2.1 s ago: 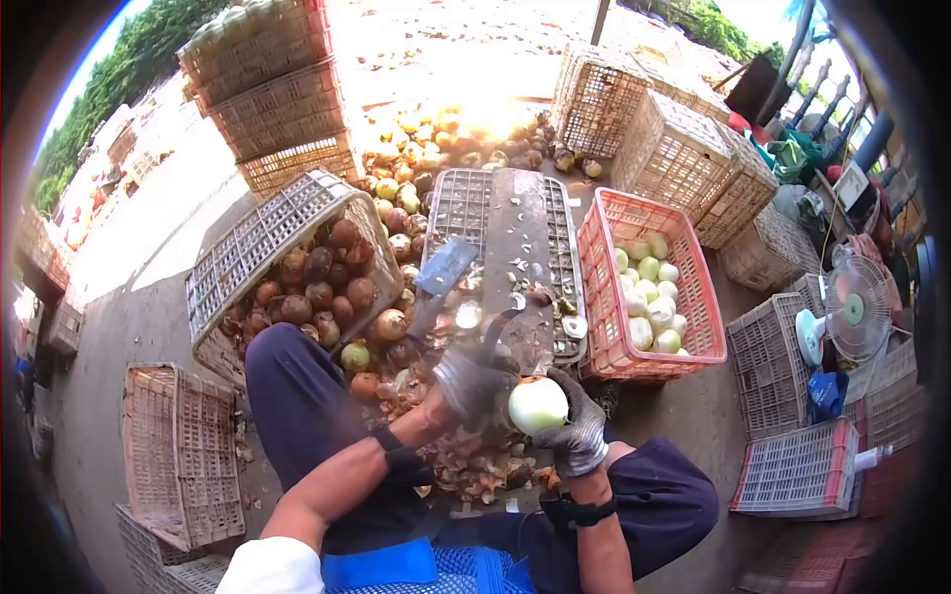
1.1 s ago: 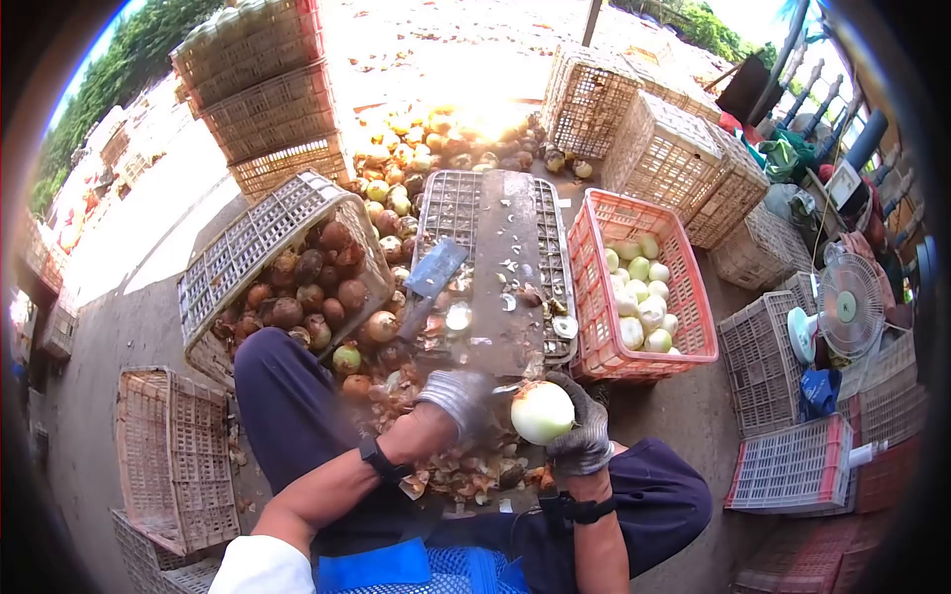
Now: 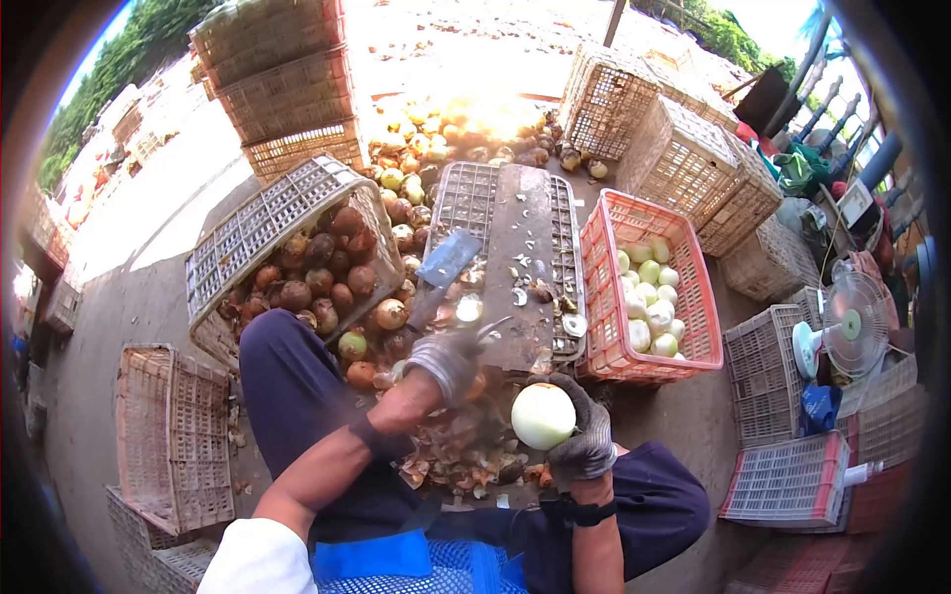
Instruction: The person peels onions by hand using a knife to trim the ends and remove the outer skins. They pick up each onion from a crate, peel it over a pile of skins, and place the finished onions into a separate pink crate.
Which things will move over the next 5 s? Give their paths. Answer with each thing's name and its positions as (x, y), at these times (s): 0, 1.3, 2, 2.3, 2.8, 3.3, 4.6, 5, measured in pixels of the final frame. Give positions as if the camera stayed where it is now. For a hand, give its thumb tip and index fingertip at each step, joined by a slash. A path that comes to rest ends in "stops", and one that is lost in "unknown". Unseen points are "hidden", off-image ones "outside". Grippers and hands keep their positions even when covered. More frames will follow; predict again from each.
pale green peeled onion: (542, 416) (554, 390) (564, 396) (567, 396) (541, 401) (543, 410) (626, 349) hidden
small curved peeling knife: (487, 330) (525, 394) (527, 405) (509, 370) (531, 365) (487, 313) (497, 357) (387, 270)
left hand: (473, 357)/(481, 345) (515, 406)/(515, 391) (505, 410)/(507, 395) (500, 400)/(496, 389) (520, 395)/(517, 383) (481, 344)/(478, 332) (482, 390)/(477, 379) (393, 294)/(392, 280)
right hand: (541, 461)/(547, 380) (519, 406)/(560, 360) (530, 418)/(570, 372) (536, 419)/(576, 370) (512, 423)/(551, 378) (531, 448)/(548, 375) (664, 357)/(629, 344) (595, 335)/(585, 330)

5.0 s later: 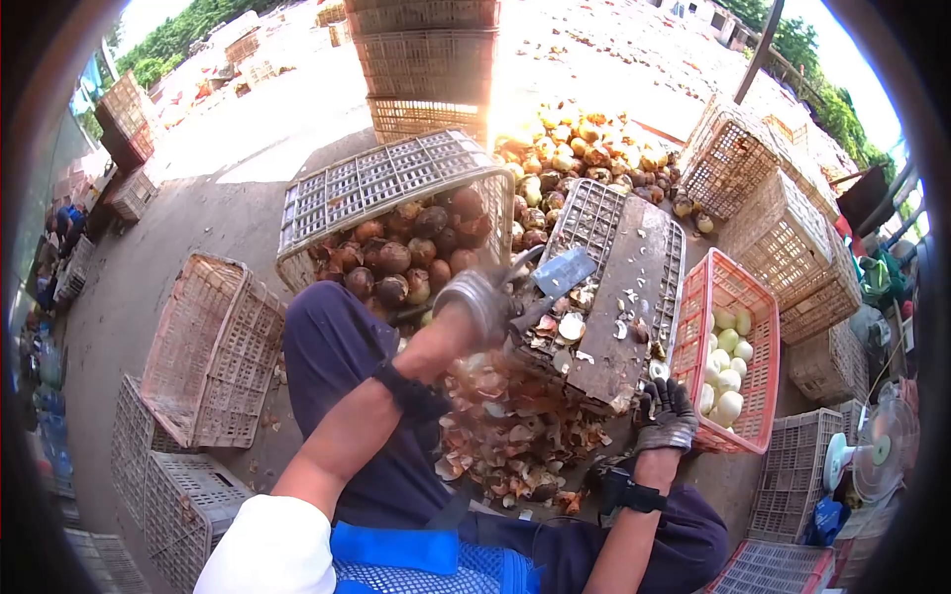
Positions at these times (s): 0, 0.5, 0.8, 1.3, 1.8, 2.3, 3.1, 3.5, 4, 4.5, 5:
yellow-brown onion: (486, 305) (486, 305) (481, 312) (473, 325) (561, 353) (625, 427) (624, 415) (622, 434) (638, 421) (631, 439) (596, 460)
small curved peeling knife: (517, 267) (475, 281) (470, 287) (459, 297) (549, 297) (582, 391) (581, 407) (594, 413) (602, 418) (581, 427) (576, 431)
left hand: (517, 293)/(518, 278) (480, 304)/(470, 295) (498, 297)/(491, 292) (476, 311)/(474, 301) (544, 352)/(550, 339) (582, 428)/(589, 400) (561, 412)/(564, 401) (582, 419)/(586, 397) (579, 436)/(579, 422) (561, 428)/(551, 417) (561, 416)/(572, 403)
right hand: (682, 389)/(673, 381) (606, 358)/(613, 352) (603, 367)/(611, 356) (600, 366)/(613, 358) (542, 392)/(575, 332) (619, 438)/(628, 401) (615, 422)/(627, 392) (605, 442)/(619, 427) (637, 435)/(641, 401) (649, 456)/(627, 417) (610, 455)/(587, 430)

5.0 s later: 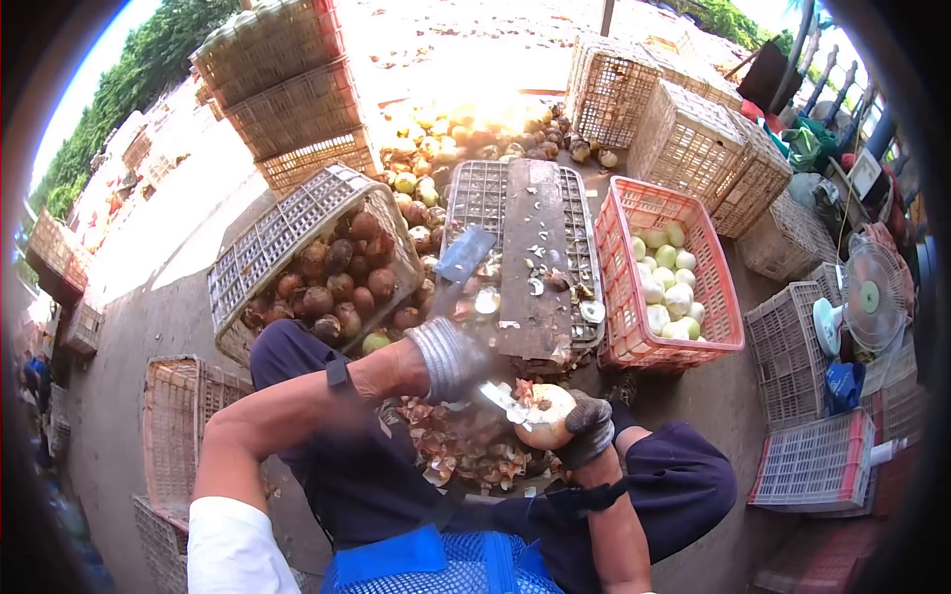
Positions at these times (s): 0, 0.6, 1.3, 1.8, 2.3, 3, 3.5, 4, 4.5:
yellow-brown onion: (544, 416) (549, 414) (525, 421) (534, 383) (553, 343) (557, 327) stops
small curved peeling knife: (498, 395) (515, 361) (458, 295) (507, 297) (520, 298) hidden hidden hidden hidden
wide-bladed cleaver: (461, 264) (461, 264) (461, 264) (461, 264) (461, 264) (461, 256) (447, 271) (535, 319) (542, 323)
left hand: (477, 385)/(482, 370) (499, 422)/(507, 391) (484, 341)/(471, 315) (517, 373)/(523, 357) (527, 354)/(528, 349) (469, 292)/(460, 288) (449, 290)/(446, 289) (509, 369)/(505, 348) (507, 386)/(507, 373)
right hand: (554, 407)/(527, 392) (582, 416)/(533, 393) (518, 457)/(516, 389) (526, 403)/(551, 354) (531, 357)/(562, 325) (543, 339)/(573, 306) (553, 331)/(577, 306) (551, 332)/(573, 311) (550, 329)/(572, 312)

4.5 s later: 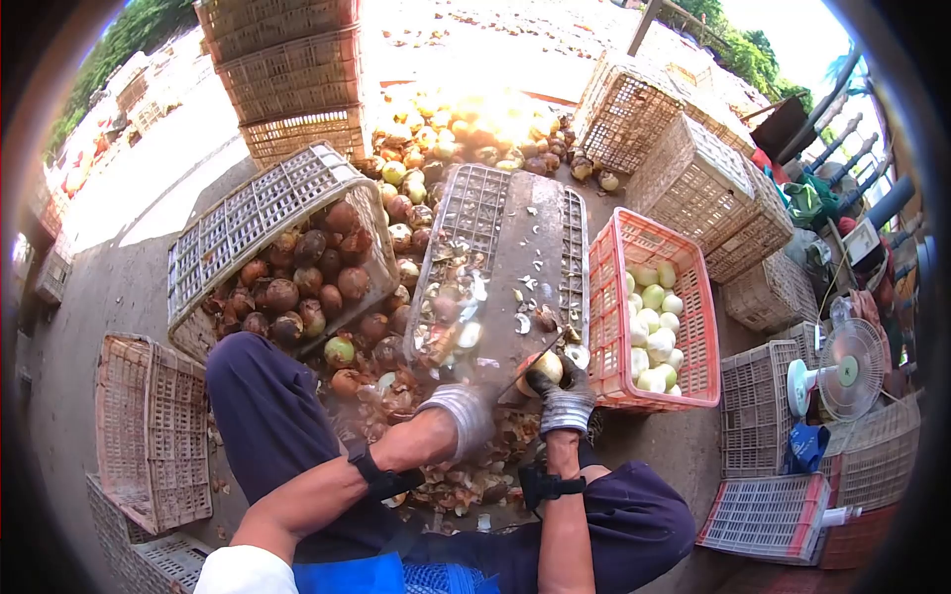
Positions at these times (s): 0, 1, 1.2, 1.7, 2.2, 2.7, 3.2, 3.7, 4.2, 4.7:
yellow-brown onion: (541, 373) (540, 382) (533, 386) (549, 393) (567, 408) (557, 424) (574, 437) (552, 418) (574, 436) (579, 459)
small curved peeling knife: hidden hidden hidden hidden (484, 332) (492, 368) (526, 396) (521, 382) (545, 425) (535, 453)
wide-bladed cleaver: (526, 370) (514, 334) (473, 278) (448, 285) stops
left hand: (480, 432)/(481, 417) (505, 388)/(510, 364) (467, 332)/(452, 316) (470, 332)/(465, 325) (482, 359)/(488, 343) (500, 415)/(502, 405) (525, 452)/(528, 420) (539, 458)/(527, 409) (536, 470)/(531, 449) (506, 466)/(500, 454)
right hand: (532, 375)/(558, 358) (530, 391)/(566, 360) (516, 403)/(553, 363) (539, 410)/(565, 373) (573, 438)/(579, 392) (562, 468)/(578, 406) (554, 491)/(593, 407) (530, 453)/(582, 394) (560, 464)/(587, 398) (607, 469)/(579, 432)

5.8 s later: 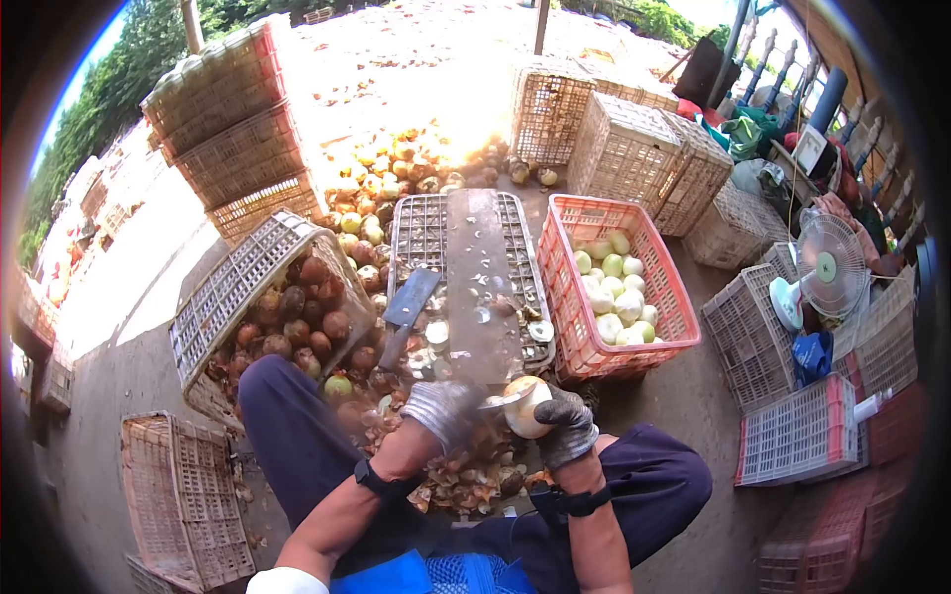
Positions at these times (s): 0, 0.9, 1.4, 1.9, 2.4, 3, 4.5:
yellow-brown onion: (528, 405) (522, 405) (517, 408) (519, 413) (519, 413) (521, 415) (502, 417)
small curved peeling knife: (495, 402) (489, 406) (489, 411) (480, 381) (491, 411) (494, 384) (445, 331)
left hand: (480, 422)/(473, 403) (472, 417)/(472, 405) (471, 416)/(477, 401) (468, 411)/(466, 403) (471, 412)/(478, 404) (483, 427)/(486, 415) (452, 378)/(448, 370)
right hand: (546, 415)/(516, 386) (510, 432)/(516, 378) (505, 436)/(509, 385) (512, 437)/(507, 391) (510, 433)/(510, 392) (507, 440)/(509, 388) (498, 456)/(501, 385)

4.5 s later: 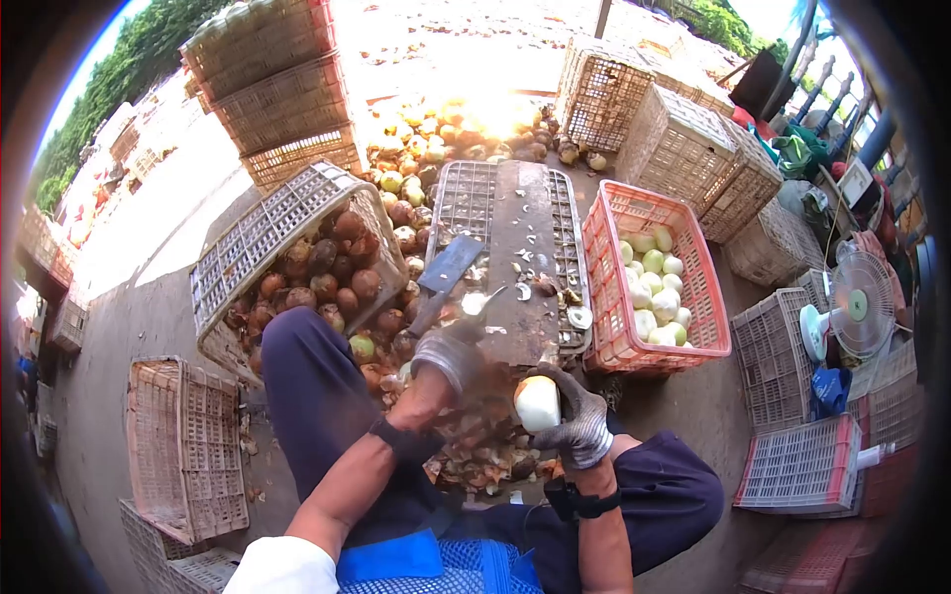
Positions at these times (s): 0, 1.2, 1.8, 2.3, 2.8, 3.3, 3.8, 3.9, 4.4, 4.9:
yellow-brown onion: (538, 404) (559, 392) (577, 393) (589, 393) (568, 398) (569, 402) (551, 406) (556, 405) (580, 398) (586, 395)
small curved peeling knife: (487, 304) (488, 311) (543, 401) (535, 375) (538, 410) (531, 352) (520, 330) (503, 322) (544, 407) (548, 375)
left hand: (488, 355)/(484, 345) (478, 357)/(471, 341) (545, 421)/(526, 399) (525, 401)/(517, 390) (524, 419)/(518, 410) (529, 394)/(524, 383) (510, 371)/(508, 359) (497, 359)/(499, 348) (547, 426)/(539, 397) (537, 412)/(540, 398)
right hand: (529, 445)/(541, 370) (552, 422)/(561, 361) (602, 400)/(579, 365) (616, 407)/(592, 359) (563, 426)/(565, 368) (555, 423)/(568, 368) (536, 432)/(553, 368) (557, 426)/(559, 366) (590, 419)/(583, 364) (604, 417)/(588, 359)

